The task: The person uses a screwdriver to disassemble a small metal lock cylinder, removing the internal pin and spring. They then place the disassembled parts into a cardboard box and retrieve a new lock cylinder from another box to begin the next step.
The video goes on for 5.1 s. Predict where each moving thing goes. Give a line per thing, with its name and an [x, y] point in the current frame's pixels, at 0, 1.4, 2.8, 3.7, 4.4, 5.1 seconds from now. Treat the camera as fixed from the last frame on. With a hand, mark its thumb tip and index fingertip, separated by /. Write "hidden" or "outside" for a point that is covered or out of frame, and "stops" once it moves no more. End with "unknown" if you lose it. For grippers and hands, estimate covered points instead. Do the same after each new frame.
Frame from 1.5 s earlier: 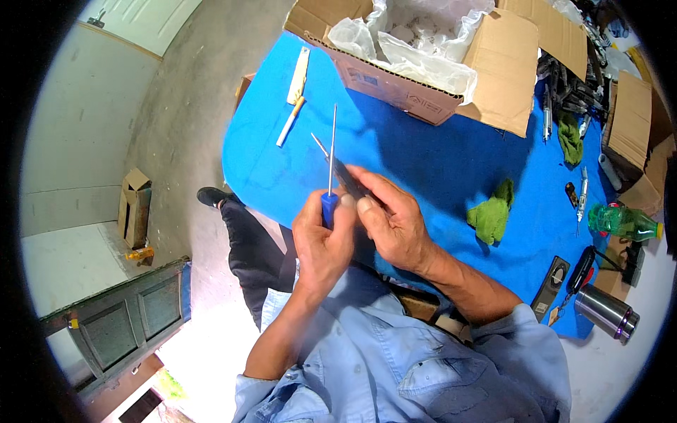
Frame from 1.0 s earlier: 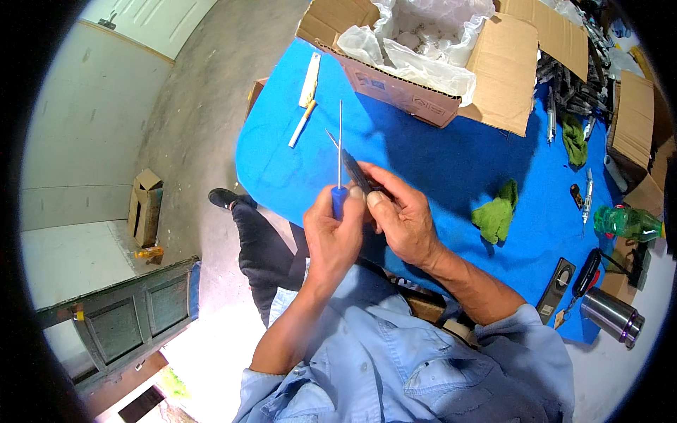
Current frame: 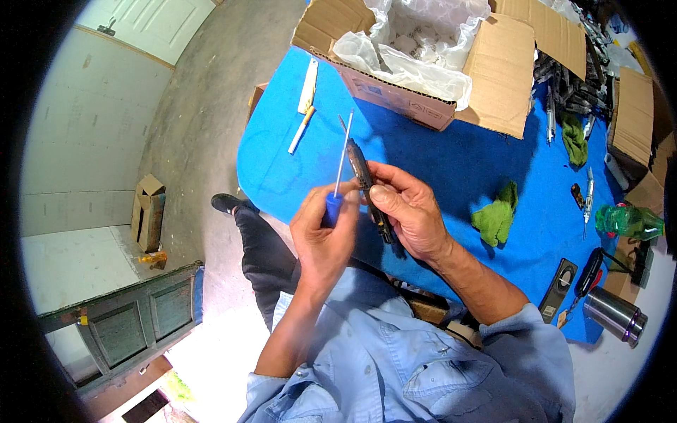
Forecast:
blue-handled screwdriver: [337, 186] [308, 179] [297, 226] [300, 257] stops
dark metal lock cylinder with thin pin: [367, 185] [376, 192] [367, 217] [350, 212] stops
left hand: [351, 191]/[350, 187] [325, 190]/[329, 193] [293, 248]/[309, 230] [289, 283]/[283, 259] [288, 291]/[287, 269] [286, 290]/[286, 266]
right hand: [375, 190]/[359, 166] [394, 199]/[373, 161] [373, 214]/[352, 187] [347, 215]/[333, 196] [345, 213]/[332, 196] [346, 221]/[333, 199]

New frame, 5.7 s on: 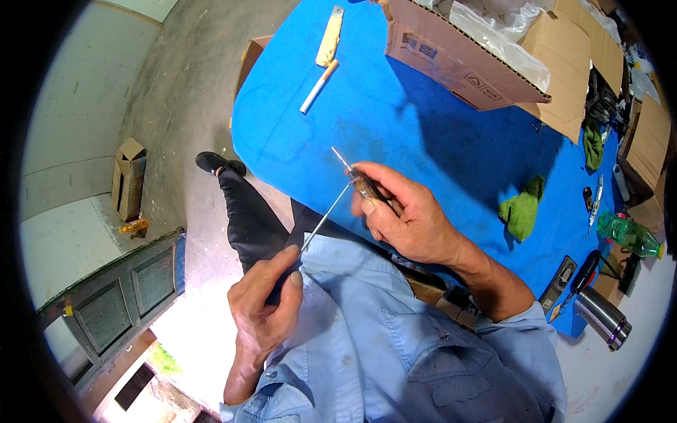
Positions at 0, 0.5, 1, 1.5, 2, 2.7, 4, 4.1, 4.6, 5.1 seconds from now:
blue-handled screwdriver: [308, 241] [306, 241] [296, 241] [300, 238] [302, 228] [290, 240] stops
left hand: [290, 276]/[291, 249] [287, 279]/[290, 251] [269, 275]/[279, 253] [271, 272]/[284, 251] [268, 266]/[284, 238] [279, 267]/[267, 244] [271, 250]/[268, 242] [277, 262]/[267, 244] [270, 266]/[271, 247] [274, 266]/[276, 247]

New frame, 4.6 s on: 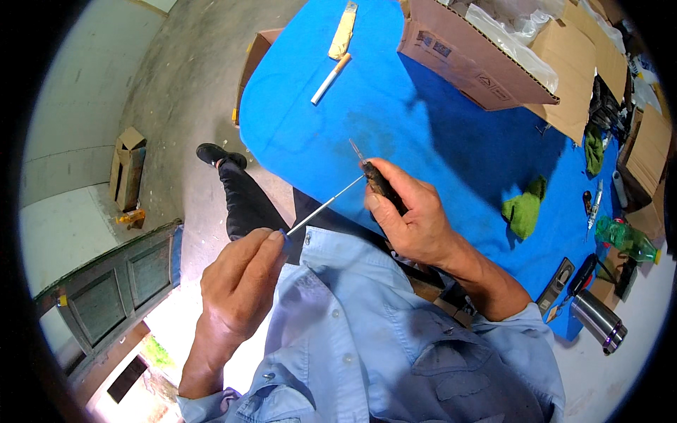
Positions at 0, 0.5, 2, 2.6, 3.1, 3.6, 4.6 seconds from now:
left hand: [274, 258]/[278, 238] [279, 258]/[282, 237] [277, 259]/[277, 240] [266, 242]/[283, 247] [279, 269]/[267, 240] [281, 265]/[280, 253] [280, 263]/[270, 243]

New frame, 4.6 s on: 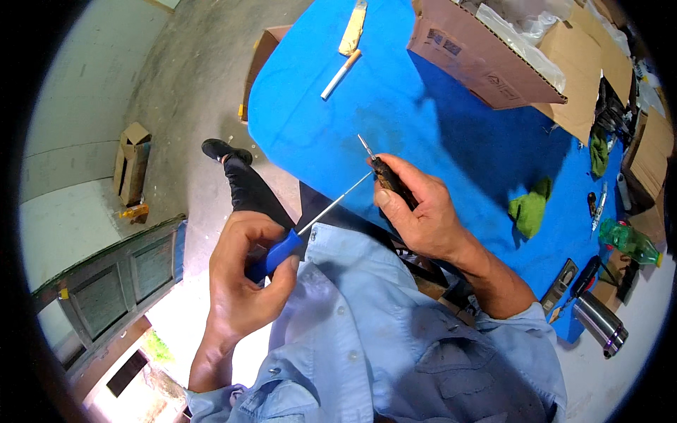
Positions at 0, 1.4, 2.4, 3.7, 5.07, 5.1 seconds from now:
left hand: [287, 257]/[278, 236] [292, 261]/[288, 248] [286, 254]/[273, 229] [278, 270]/[273, 246] [276, 257]/[274, 245] [273, 254]/[272, 243]

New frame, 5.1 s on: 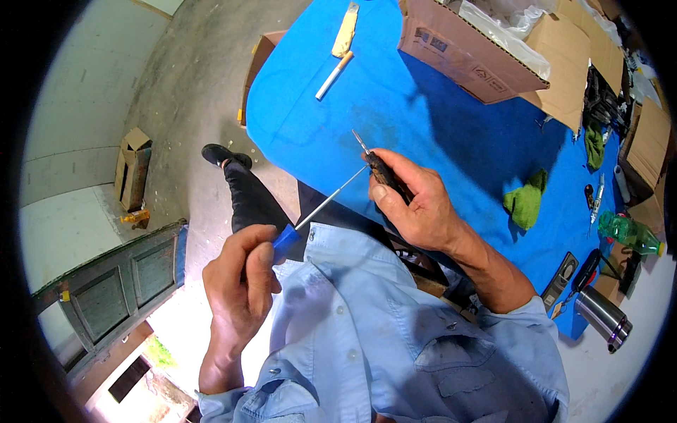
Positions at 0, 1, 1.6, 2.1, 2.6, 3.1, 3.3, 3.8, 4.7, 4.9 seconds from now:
blue-handled screwdriver: [304, 222] [304, 222] [311, 223] [301, 227] [270, 290] [241, 297] [237, 292] [328, 211] [350, 187] [349, 188]
dark metal lock cylinder with thin pin: [386, 176] [386, 175] [387, 172] [393, 172] [382, 209] [336, 240] [336, 227] [428, 172] [430, 152] [428, 153]
left hand: [270, 249]/[269, 239] [273, 247]/[277, 236] [291, 261]/[288, 246] [264, 241]/[283, 235] [265, 309]/[250, 303] [218, 305]/[232, 295] [233, 306]/[222, 292] [298, 226]/[308, 218] [324, 204]/[328, 194] [321, 188]/[328, 194]
right hand: [377, 189]/[371, 161] [376, 188]/[372, 159] [377, 187]/[373, 160] [378, 187]/[372, 156] [367, 230]/[362, 187] [325, 257]/[315, 215] [324, 243]/[312, 204] [413, 186]/[410, 149] [417, 163]/[415, 133] [416, 166]/[416, 132]

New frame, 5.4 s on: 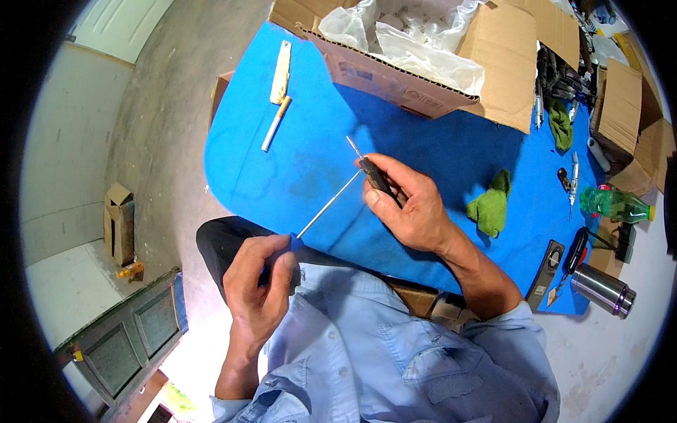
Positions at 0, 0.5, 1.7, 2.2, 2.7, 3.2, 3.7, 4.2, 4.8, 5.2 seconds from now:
blue-handled screwdriver: [304, 231] [307, 233] [307, 233] [307, 232] [309, 233] [308, 231] [309, 229] [307, 228] [305, 226] [266, 213]
left hand: [286, 256]/[283, 241] [294, 259]/[285, 243] [288, 250]/[296, 242] [292, 250]/[293, 244] [297, 253]/[288, 239] [285, 245]/[297, 246] [293, 253]/[293, 244] [292, 251]/[288, 238] [283, 246]/[289, 239] [230, 249]/[234, 230]

